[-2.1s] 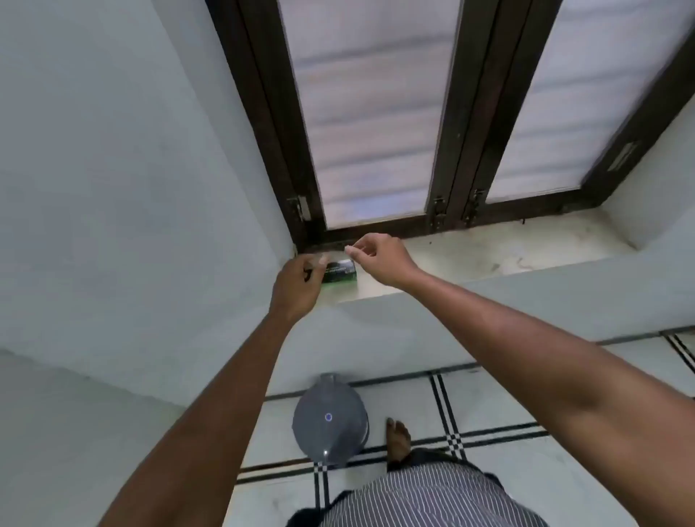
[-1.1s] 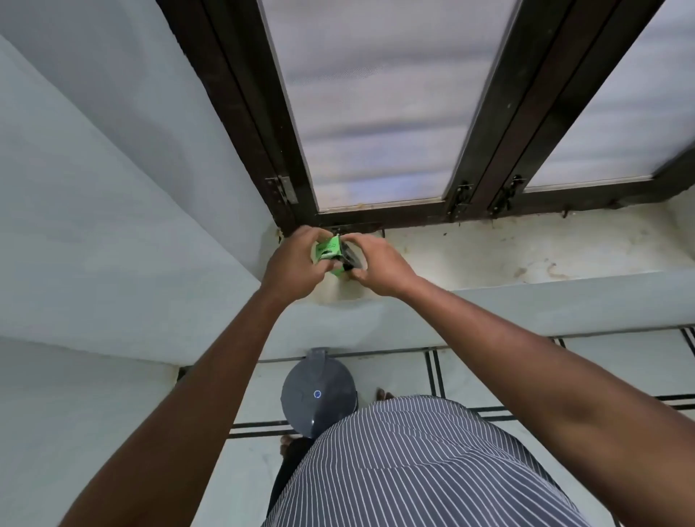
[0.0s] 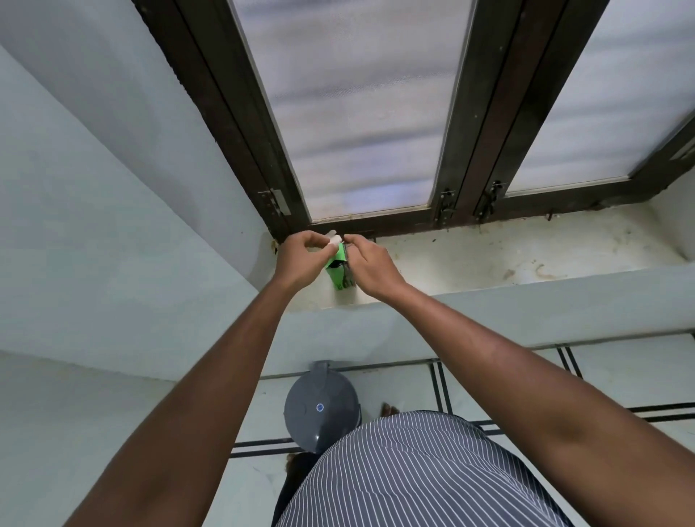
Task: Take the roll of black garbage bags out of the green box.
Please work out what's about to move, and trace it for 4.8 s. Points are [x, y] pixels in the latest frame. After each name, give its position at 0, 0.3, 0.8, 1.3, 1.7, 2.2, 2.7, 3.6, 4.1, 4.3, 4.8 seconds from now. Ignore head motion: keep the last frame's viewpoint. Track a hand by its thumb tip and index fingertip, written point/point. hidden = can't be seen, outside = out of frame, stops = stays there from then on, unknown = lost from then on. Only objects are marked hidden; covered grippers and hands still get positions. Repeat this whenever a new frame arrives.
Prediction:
green and black cardboard box: [340, 267] [339, 264] [334, 260] [336, 258] [336, 258] [339, 249] [354, 275] stops
roll of black garbage bags: hidden hidden [336, 256] [340, 254] [336, 249] [328, 234] [318, 223] [309, 248] [327, 244] [313, 250] [310, 244]
black garbage bag: hidden hidden hidden hidden hidden hidden hidden [344, 223] [367, 266] [351, 254] [372, 265]
left hand: [336, 242]/[331, 242] [320, 257]/[327, 244] [329, 266]/[327, 249] [330, 258]/[316, 248] [341, 253]/[331, 251] [330, 229]/[318, 225] [297, 207]/[295, 209] [323, 221]/[334, 224] [346, 237]/[339, 233] [317, 233]/[328, 234] [314, 230]/[333, 228]
right hand: [349, 244]/[343, 235] [332, 251]/[342, 234] [349, 240]/[346, 238] [340, 273]/[341, 242] [335, 269]/[340, 241] [337, 270]/[351, 241] [350, 229]/[341, 231] [362, 224]/[355, 229] [341, 196]/[344, 237] [333, 207]/[363, 235] [317, 223]/[343, 232]

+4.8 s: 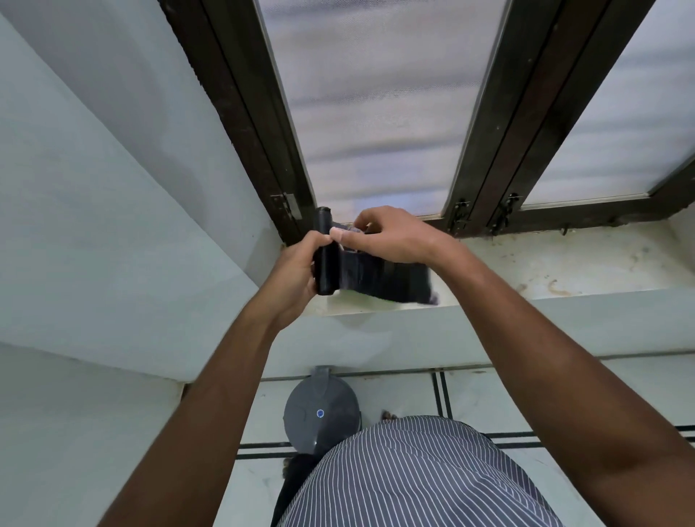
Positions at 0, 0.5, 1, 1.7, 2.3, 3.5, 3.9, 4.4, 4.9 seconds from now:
roll of black garbage bags: [324, 252] [306, 257] [307, 260] [310, 263] [318, 264] [318, 262] [324, 266] [305, 240] [337, 261]
black garbage bag: [386, 276] [375, 267] [369, 266] [381, 270] [386, 274] [403, 279] [409, 287] [419, 293] [435, 256]
left hand: [329, 238]/[347, 236] [314, 247]/[323, 246] [311, 245]/[323, 243] [315, 241]/[327, 240] [311, 250]/[325, 248] [325, 246]/[332, 245] [326, 258]/[338, 253] [308, 233]/[316, 223] [342, 250]/[347, 245]
right hand: [332, 231]/[357, 241] [368, 237]/[375, 216] [344, 240]/[365, 247] [338, 244]/[365, 248] [351, 247]/[371, 253] [347, 257]/[376, 263] [360, 258]/[379, 266] [374, 244]/[385, 243] [446, 199]/[433, 180]

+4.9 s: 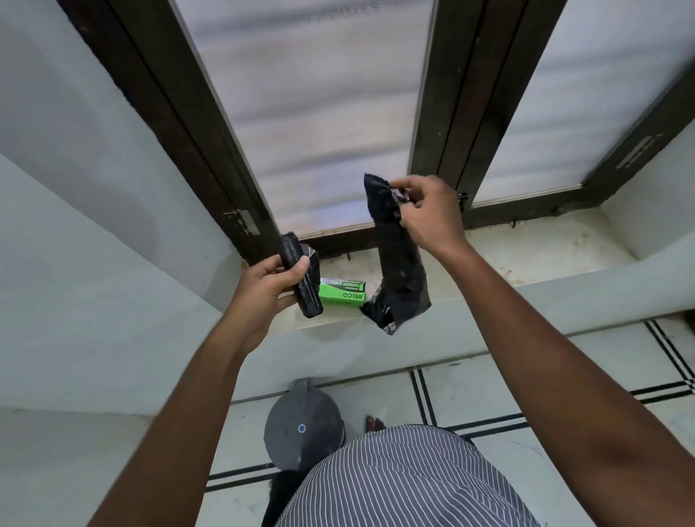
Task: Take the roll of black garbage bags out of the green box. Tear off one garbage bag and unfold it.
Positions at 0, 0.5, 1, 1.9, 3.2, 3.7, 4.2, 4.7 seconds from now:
green and black cardboard box: [342, 291] [342, 291] [342, 291] [315, 291] [313, 287] [313, 289] [314, 283] [312, 276]
roll of black garbage bags: [301, 275] [326, 270] [331, 272] [283, 254] hidden hidden hidden hidden
black garbage bag: [397, 261] [390, 292] [401, 268] stops
left hand: [305, 263]/[310, 257] [327, 264]/[325, 262] [325, 270]/[325, 265] [278, 252]/[279, 254] [300, 273]/[290, 267] [297, 275]/[303, 271] [327, 291]/[312, 273] [317, 286]/[307, 267]
right hand: [403, 204]/[389, 187] [386, 269]/[375, 257] [349, 268]/[344, 261] [326, 299]/[315, 274] [306, 298]/[319, 272] [317, 253]/[319, 248] [312, 278]/[317, 267] [308, 269]/[313, 257]

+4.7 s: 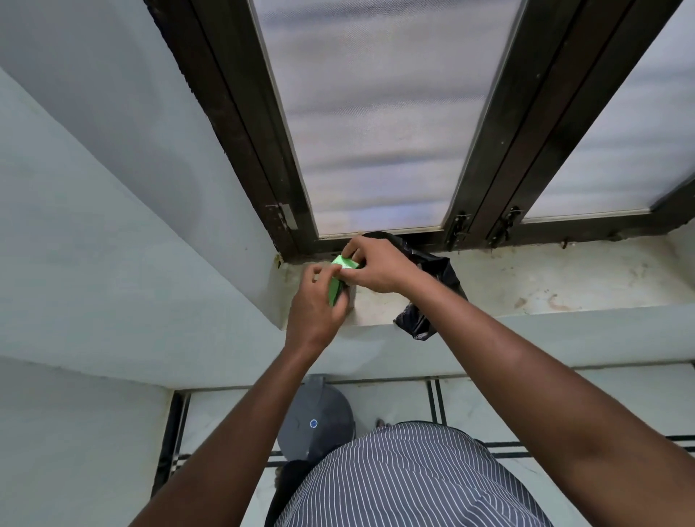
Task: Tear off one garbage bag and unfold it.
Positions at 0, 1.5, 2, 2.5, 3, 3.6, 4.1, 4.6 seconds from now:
green and black cardboard box: [341, 278] [322, 281] stops
black garbage bag: [432, 276] [425, 286] [372, 376] outside outside outside outside outside
left hand: [347, 290]/[338, 269] [432, 328]/[433, 327] [352, 354]/[370, 355] [193, 492]/[234, 494] outside outside outside outside
right hand: [339, 271]/[345, 259] [432, 351]/[440, 333] [387, 361]/[397, 355] [270, 523]/outside outside outside outside outside

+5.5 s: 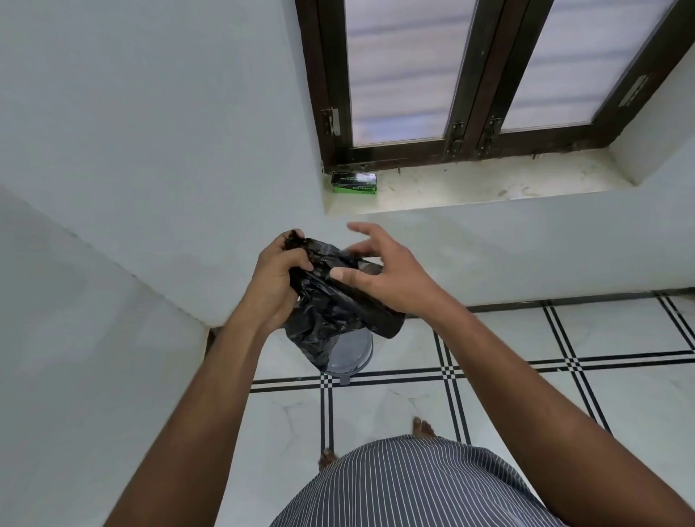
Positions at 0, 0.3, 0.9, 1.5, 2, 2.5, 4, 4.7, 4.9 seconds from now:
black garbage bag: [331, 301] [358, 303] [359, 287] [359, 325] [350, 334] [340, 289] [299, 190] [314, 217] [321, 324]
left hand: [311, 269]/[308, 243] [328, 277]/[319, 254] [314, 265]/[320, 267] [311, 309]/[288, 316] [330, 289]/[323, 271] [270, 258]/[286, 266] [168, 173]/[151, 146] [220, 256]/[207, 208] [231, 346]/[237, 348]
right hand: [332, 271]/[346, 233] [361, 234]/[370, 261] [352, 256]/[381, 211] [393, 227]/[410, 259] [343, 264]/[343, 267] [405, 248]/[421, 267] [453, 143]/[438, 105] [440, 204]/[433, 163] [440, 336]/[434, 347]

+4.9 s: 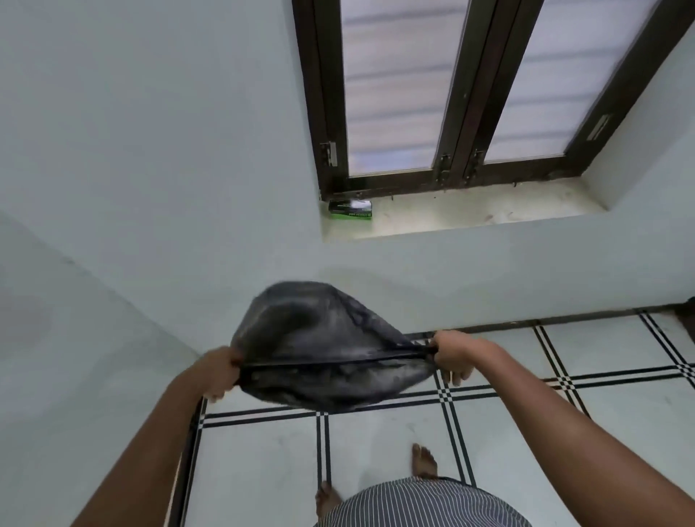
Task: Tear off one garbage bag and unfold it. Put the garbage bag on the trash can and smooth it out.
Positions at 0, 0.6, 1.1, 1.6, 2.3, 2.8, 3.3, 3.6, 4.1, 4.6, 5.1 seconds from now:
black garbage bag: [324, 347] [323, 253] [345, 307] [348, 371] [364, 384] [356, 372] [329, 354] [332, 351] [333, 358] [335, 354] [333, 348]
left hand: [234, 371]/[239, 374] [238, 291]/[251, 272] [265, 346]/[272, 347] [291, 318]/[297, 318] [320, 378]/[327, 381] [317, 381]/[325, 381] [292, 357]/[297, 352] [301, 356]/[308, 352] [313, 352]/[316, 354] [320, 362]/[318, 358] [308, 331]/[312, 338]
right hand: [439, 356]/[434, 367] [404, 262]/[398, 256] [402, 347]/[413, 351] [391, 299]/[404, 322] [392, 351]/[386, 369] [376, 321]/[370, 341] [361, 322]/[352, 337] [359, 327]/[352, 340] [349, 341]/[344, 351] [354, 334]/[358, 341] [362, 328]/[363, 335]

